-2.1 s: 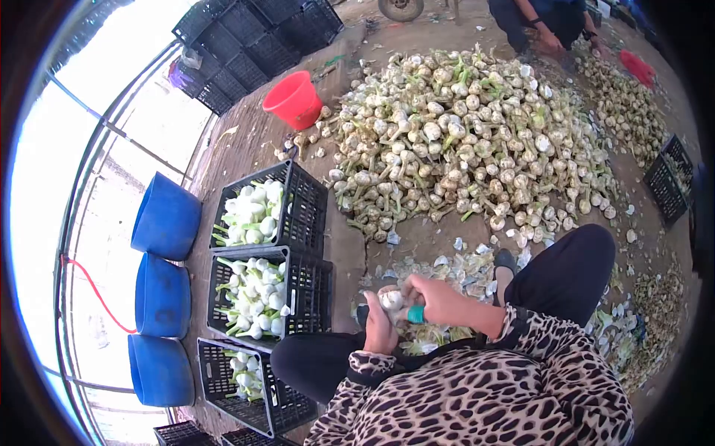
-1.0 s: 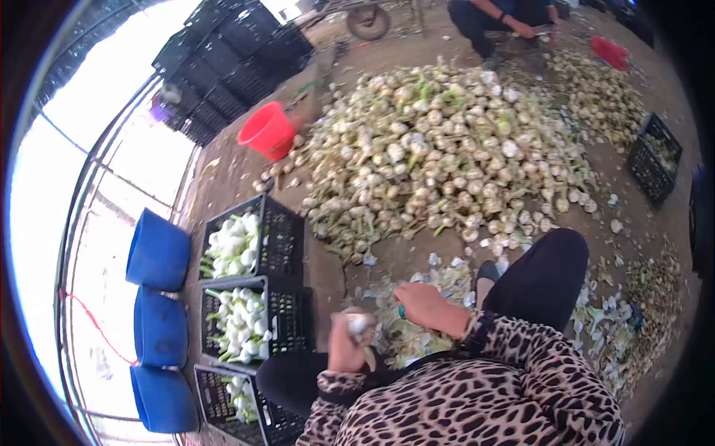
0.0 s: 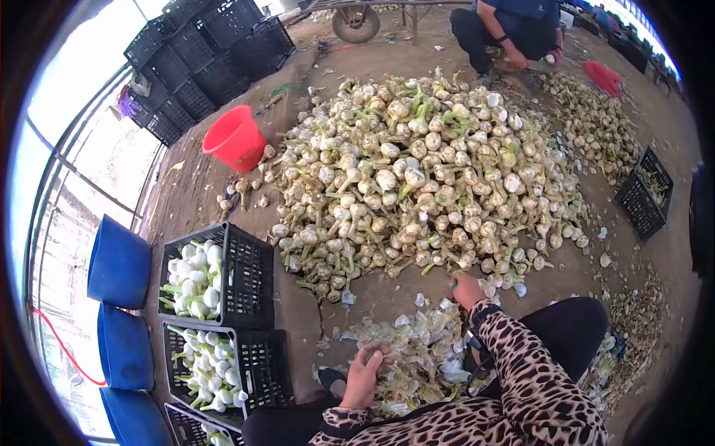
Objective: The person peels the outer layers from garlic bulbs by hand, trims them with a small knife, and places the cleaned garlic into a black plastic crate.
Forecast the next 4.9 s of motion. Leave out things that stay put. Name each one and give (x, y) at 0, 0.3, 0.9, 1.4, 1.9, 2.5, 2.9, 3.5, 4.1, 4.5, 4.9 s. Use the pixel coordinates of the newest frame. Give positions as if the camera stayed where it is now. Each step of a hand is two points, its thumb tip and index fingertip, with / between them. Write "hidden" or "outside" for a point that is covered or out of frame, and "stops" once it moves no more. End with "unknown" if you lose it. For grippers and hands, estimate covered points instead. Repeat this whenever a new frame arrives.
small knife with teal handle: (454, 287) (399, 325) (379, 381) (380, 393) (386, 387) (437, 354) (386, 399) (393, 354) (388, 372) (442, 327) (476, 290)
garlic bulb: hidden (374, 343) (358, 382) (351, 391) (359, 390) (360, 409) (351, 386) (371, 405) (328, 388) hidden hidden
left hand: (379, 353)/(380, 345) (364, 355)/(360, 341) (380, 397)/(344, 375) (337, 394)/(344, 373) (343, 383)/(364, 374) (344, 416)/(356, 389) (346, 390)/(350, 371) (375, 418)/(371, 385) (329, 390)/(328, 377) (222, 389)/(232, 375) (362, 356)/(364, 348)
right hand: (454, 283)/(452, 276) (388, 319)/(381, 322) (363, 376)/(362, 376) (365, 392)/(366, 387) (371, 389)/(371, 381) (418, 352)/(402, 344) (382, 395)/(373, 381) (404, 347)/(401, 342) (384, 373)/(377, 366) (407, 380)/(398, 376) (477, 292)/(480, 285)

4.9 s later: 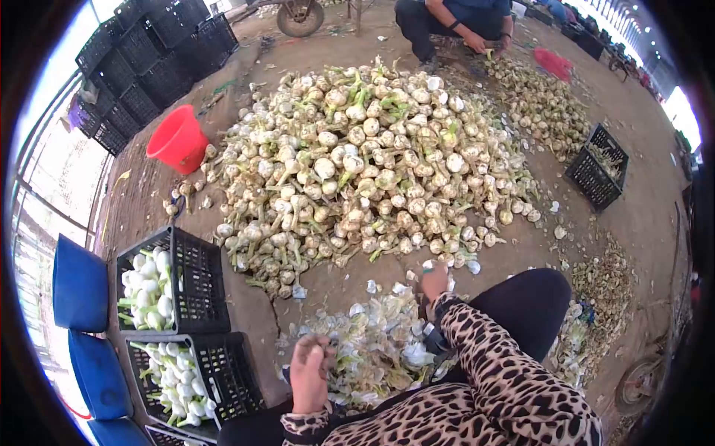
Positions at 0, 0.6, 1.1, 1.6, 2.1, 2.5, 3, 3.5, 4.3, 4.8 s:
small knife with teal handle: (427, 271) (385, 279) (347, 358) (331, 371) (330, 373) (333, 374) (335, 370) (336, 362) (329, 372) (334, 378)
garlic bulb: hidden (359, 279) (311, 357) (306, 375) (310, 378) (304, 379) (303, 373) (308, 372) stops
left hand: (315, 347)/(317, 339) (324, 340)/(317, 326) (324, 366)/(299, 344) (328, 388)/(291, 366) (334, 384)/(297, 373) (312, 388)/(291, 367) (308, 383)/(294, 363) (327, 387)/(292, 367) (325, 384)/(292, 368) (302, 378)/(306, 360)
right hand: (428, 272)/(431, 265) (382, 277)/(378, 271) (328, 358)/(331, 351) (315, 368)/(315, 368) (312, 369)/(314, 371) (322, 373)/(314, 364) (318, 370)/(318, 356) (338, 365)/(329, 354) (330, 371)/(327, 357) (320, 375)/(318, 353)

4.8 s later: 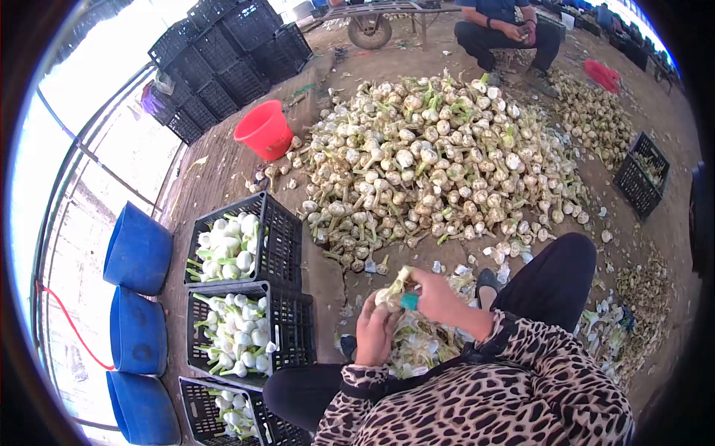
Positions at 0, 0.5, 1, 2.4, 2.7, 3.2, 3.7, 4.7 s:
right hand: (399, 295)/(399, 278) (412, 296)/(405, 283) (409, 291)/(405, 284) (415, 290)/(406, 277) (400, 298)/(402, 285) (404, 300)/(398, 293) (409, 291)/(398, 281) (408, 304)/(396, 291)

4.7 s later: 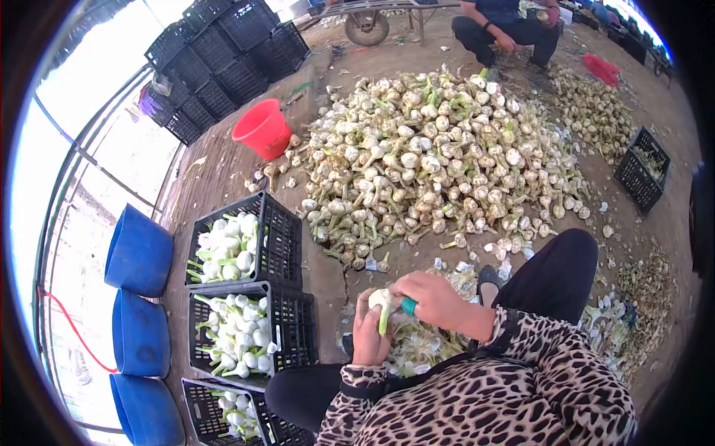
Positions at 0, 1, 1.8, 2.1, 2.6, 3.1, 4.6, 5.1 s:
small knife with teal handle: (408, 306) (408, 309) (404, 315) (416, 287) (428, 283) (436, 281) (405, 298) (410, 296)
garlic bulb: (382, 302) (382, 306) (381, 313) (386, 322) hidden hidden hidden hidden
garlic bulb: hidden hidden hidden hidden hidden (429, 273) (383, 304) (380, 304)
left hand: (379, 308)/(374, 292) (381, 305)/(379, 293) (395, 317)/(386, 301) (401, 331)/(389, 308) (247, 338)/(259, 320) (374, 295)/(373, 286) (395, 316)/(363, 293) (359, 304)/(384, 293)
right hand: (409, 303)/(397, 290) (409, 306)/(402, 296) (404, 310)/(397, 302) (424, 284)/(420, 277) (428, 340)/(420, 340) (439, 279)/(435, 268) (389, 296)/(393, 290) (396, 295)/(397, 278)

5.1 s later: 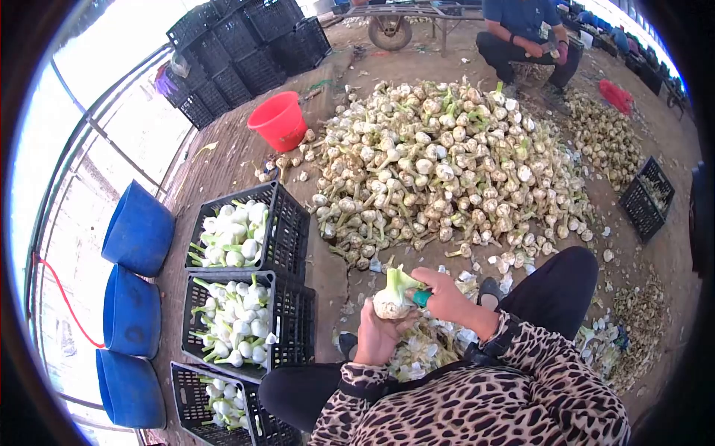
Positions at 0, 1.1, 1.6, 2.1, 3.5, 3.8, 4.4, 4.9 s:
small knife with teal handle: (420, 298) (416, 305) (413, 310) (426, 312) (420, 307) (415, 299) (419, 325) (429, 291)
garlic bulb: (390, 303) (383, 302) (386, 305) (379, 303) (392, 314) (388, 319) hidden hidden
left hand: (369, 301)/(395, 292) (380, 306)/(385, 288) (381, 307)/(389, 293) (365, 305)/(380, 293) (402, 326)/(388, 302) (393, 323)/(389, 307) (223, 369)/(232, 350) (399, 299)/(401, 293)
right hand: (407, 295)/(409, 279) (416, 302)/(410, 290) (420, 302)/(412, 289) (425, 305)/(414, 288) (410, 305)/(407, 292) (406, 297)/(406, 295) (420, 325)/(414, 322) (460, 269)/(460, 258)

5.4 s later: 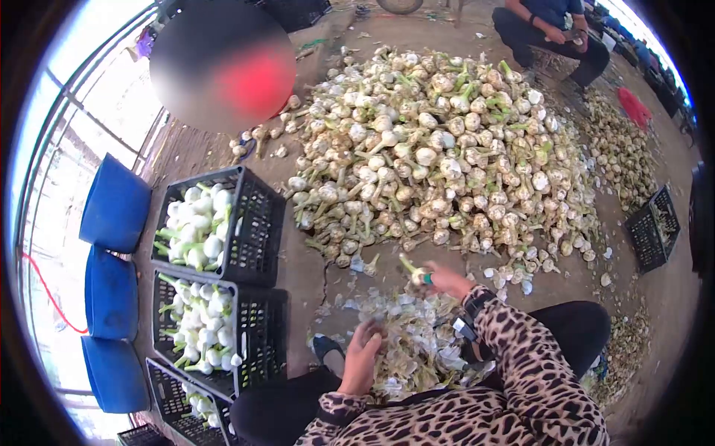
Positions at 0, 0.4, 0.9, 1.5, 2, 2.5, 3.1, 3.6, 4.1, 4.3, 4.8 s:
small knife with teal handle: (427, 279) (401, 346) (389, 367) (403, 372) (402, 376) (423, 363) (388, 382) (413, 354) (403, 356) (417, 353) (399, 368)
garlic bulb: (418, 275) (361, 340) (367, 366) (368, 370) (373, 371) (369, 372) (361, 370) (373, 373) (382, 377) (372, 377) (285, 373)
left hand: (377, 335)/(374, 320) (374, 352)/(354, 324) (380, 375)/(356, 356) (359, 373)/(370, 353) (363, 370)/(374, 349) (359, 383)/(360, 353) (353, 375)/(359, 354) (361, 377)/(368, 358) (390, 399)/(379, 354) (382, 393)/(362, 351) (290, 377)/(294, 361)
right hand: (423, 282)/(419, 270) (386, 345)/(382, 327) (372, 364)/(371, 365) (386, 375)/(379, 366) (385, 378)/(374, 364) (435, 360)/(425, 342) (390, 376)/(384, 369) (412, 349)/(406, 337) (397, 356)/(398, 347) (425, 343)/(411, 330) (403, 370)/(395, 362)

